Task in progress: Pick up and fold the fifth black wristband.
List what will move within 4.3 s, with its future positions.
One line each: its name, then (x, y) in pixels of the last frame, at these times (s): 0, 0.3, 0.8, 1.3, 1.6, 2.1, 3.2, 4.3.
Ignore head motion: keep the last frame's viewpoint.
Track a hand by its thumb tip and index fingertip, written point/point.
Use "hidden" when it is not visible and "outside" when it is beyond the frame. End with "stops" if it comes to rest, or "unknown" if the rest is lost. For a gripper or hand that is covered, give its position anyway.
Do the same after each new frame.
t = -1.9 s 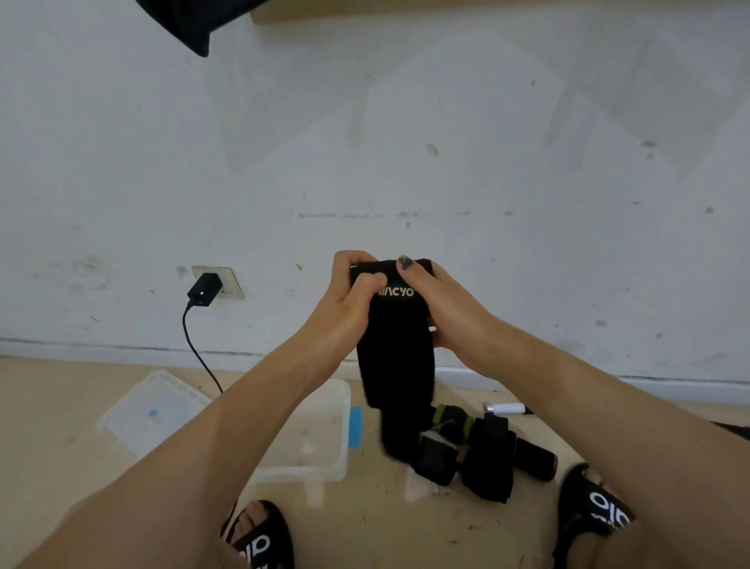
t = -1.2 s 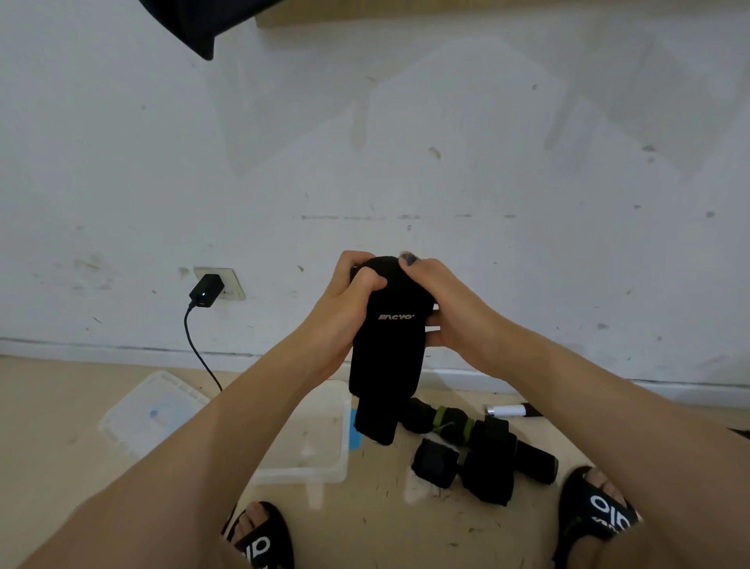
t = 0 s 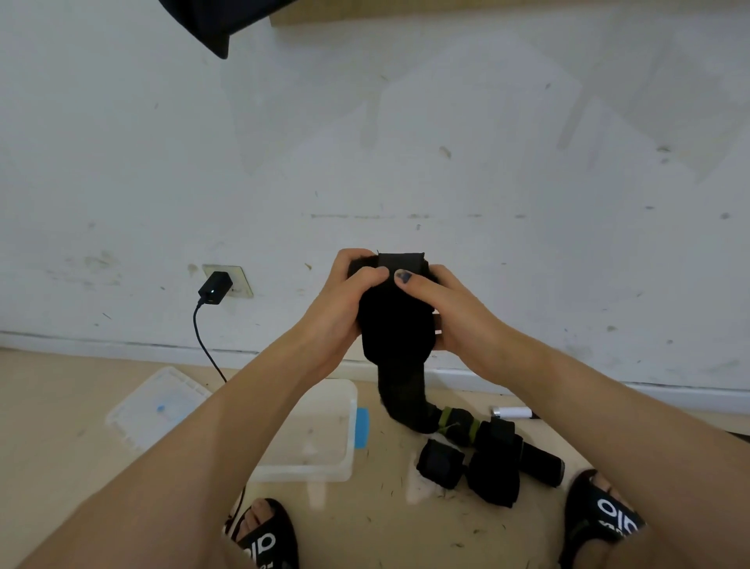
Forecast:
black wristband with white logo: (396, 317) (400, 311) (383, 287) (387, 288) (393, 300) (429, 314) (425, 370) (339, 403)
small folded black wristband: (441, 463) (441, 463) (441, 463) (441, 463) (441, 463) (441, 463) (441, 463) (427, 456)
left hand: (383, 270)/(383, 260) (385, 259)/(393, 266) (365, 260)/(364, 249) (378, 279)/(374, 266) (389, 290)/(389, 280) (411, 306)/(424, 299) (432, 341)/(426, 342) (330, 424)/(342, 392)
right hand: (396, 273)/(396, 273) (400, 270)/(400, 271) (398, 292)/(406, 288) (420, 288)/(408, 283) (450, 322)/(411, 289) (434, 277)/(435, 295) (429, 330)/(433, 319) (425, 467)/(431, 435)

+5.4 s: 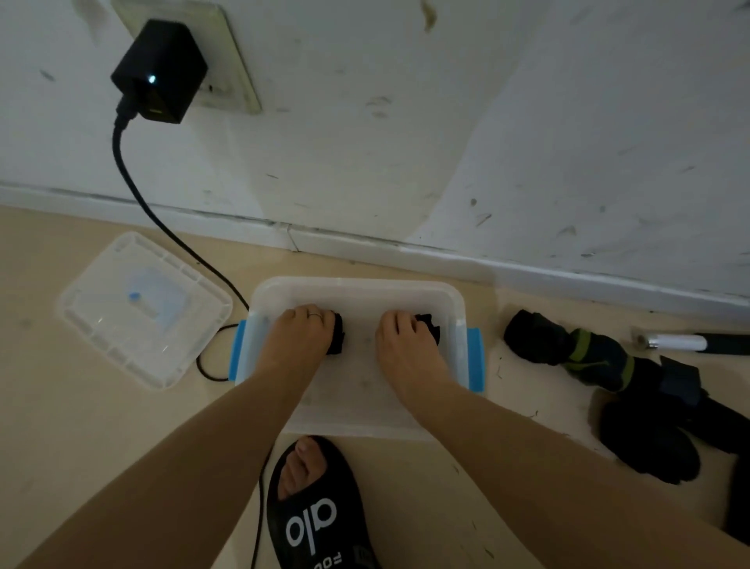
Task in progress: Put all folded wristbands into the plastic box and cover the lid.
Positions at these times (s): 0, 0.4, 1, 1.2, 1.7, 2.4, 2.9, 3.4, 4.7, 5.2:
black wristband with white logo: (332, 333) (336, 335) (316, 330) (316, 330) (316, 330) (316, 330) (316, 330) hidden hidden hidden
small folded black wristband: (427, 330) (431, 327) (409, 333) (409, 333) (409, 333) (409, 333) (409, 333) (409, 333) hidden hidden
rolled black wristband: (537, 337) (537, 337) (548, 342) (535, 342) (538, 333) (320, 358) (325, 382) (327, 390) stops
rolled black and green wristband: (599, 359) (599, 359) (591, 355) (572, 350) (573, 349) (378, 365) (387, 380) (398, 387) stops
large folded black wristband: (648, 440) (648, 440) (648, 440) (648, 440) (648, 440) (648, 440) (648, 440) hidden (606, 359) (322, 333)
folded black wristband with gray strap: (664, 386) (664, 386) (664, 386) (664, 386) (664, 386) (664, 386) (664, 386) (664, 386) (648, 355) (406, 324)
left hand: (306, 335)/(320, 307) (322, 335)/(331, 314) (554, 352)/(565, 310) (530, 367)/(555, 310) (536, 337)/(552, 301) (313, 395)/(314, 347) (310, 382)/(323, 350) (462, 320)/(455, 310) (603, 400)/(604, 346) (309, 362)/(317, 298)
right hand: (408, 356)/(396, 322) (399, 357)/(391, 320) (612, 381)/(631, 323) (587, 375)/(600, 317) (585, 372)/(595, 333) (384, 397)/(386, 351) (400, 385)/(397, 357) (518, 330)/(500, 294) (653, 390)/(660, 358) (424, 359)/(418, 306)

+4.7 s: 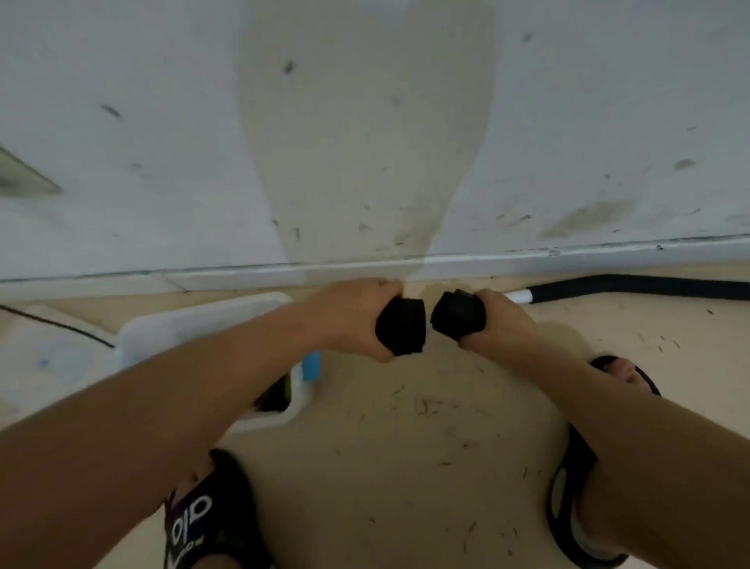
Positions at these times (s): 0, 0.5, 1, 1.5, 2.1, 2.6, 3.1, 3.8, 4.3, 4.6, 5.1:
large folded black wristband: (400, 325) (183, 355) (201, 351) (192, 354) (177, 348) stops
folded black wristband with gray strap: (458, 314) (236, 330) (255, 342) (251, 342) (268, 350) stops
cylindrical black wristband roll: (543, 358) (543, 358) (543, 358) (543, 358) (543, 358) (531, 358) (461, 325) (174, 399) (169, 409) (161, 411) hidden
left hand: (391, 359)/(394, 315) (165, 381)/(170, 327) (190, 381)/(183, 328) (180, 378)/(171, 326) (250, 353)/(247, 301) (429, 360)/(437, 328) (339, 319)/(346, 303) (123, 379)/(118, 376) (124, 388)/(115, 406) (109, 372)/(111, 396) (109, 412)/(117, 388)
right hand: (461, 343)/(468, 315) (243, 357)/(239, 315) (268, 366)/(253, 311) (276, 361)/(248, 307) (278, 351)/(284, 314) (535, 374)/(535, 337) (453, 351)/(468, 325) (168, 416)/(186, 388) (179, 418)/(179, 390) (161, 415)/(171, 386) (80, 424)/(93, 404)

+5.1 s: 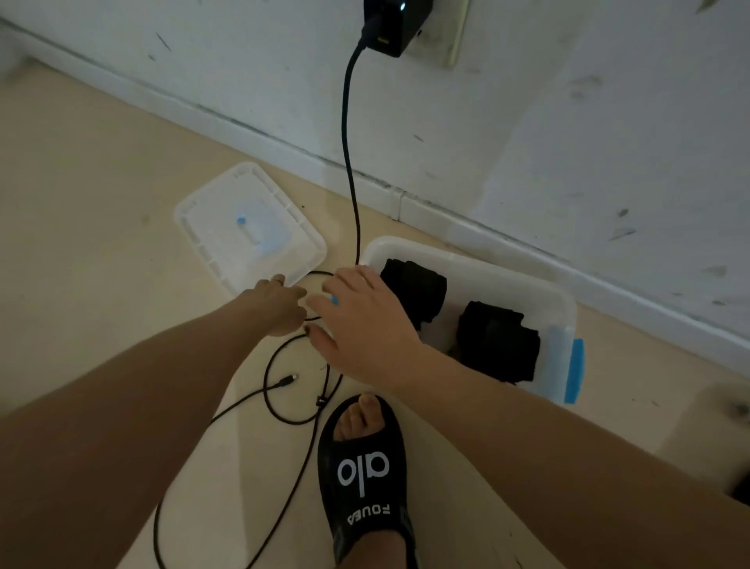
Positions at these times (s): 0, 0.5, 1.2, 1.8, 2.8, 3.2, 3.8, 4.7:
folded black wristband with gray strap: (498, 341) (498, 341) (498, 341) (484, 354) hidden hidden hidden hidden
clear plastic lid with blue handle: (250, 229) (252, 236) (292, 264) (369, 338) (440, 328) (435, 324) (445, 332) (542, 335)
clear plastic box with blue latches: (457, 325) (457, 325) (457, 325) (457, 325) (457, 325) (457, 325) (460, 351) (565, 354)
left hand: (300, 308)/(304, 285) (291, 319)/(286, 309) (271, 252)/(278, 221) (348, 252)/(258, 266) (352, 289)/(344, 273) (355, 284)/(344, 274) (357, 293)/(349, 306) (469, 281)/(451, 283)
right hand: (316, 322)/(322, 304) (323, 333)/(333, 320) (406, 310)/(409, 282) (565, 399)/(542, 375) (571, 329)/(572, 325) (561, 329)/(577, 327) (579, 336)/(578, 347) (674, 382)/(687, 375)

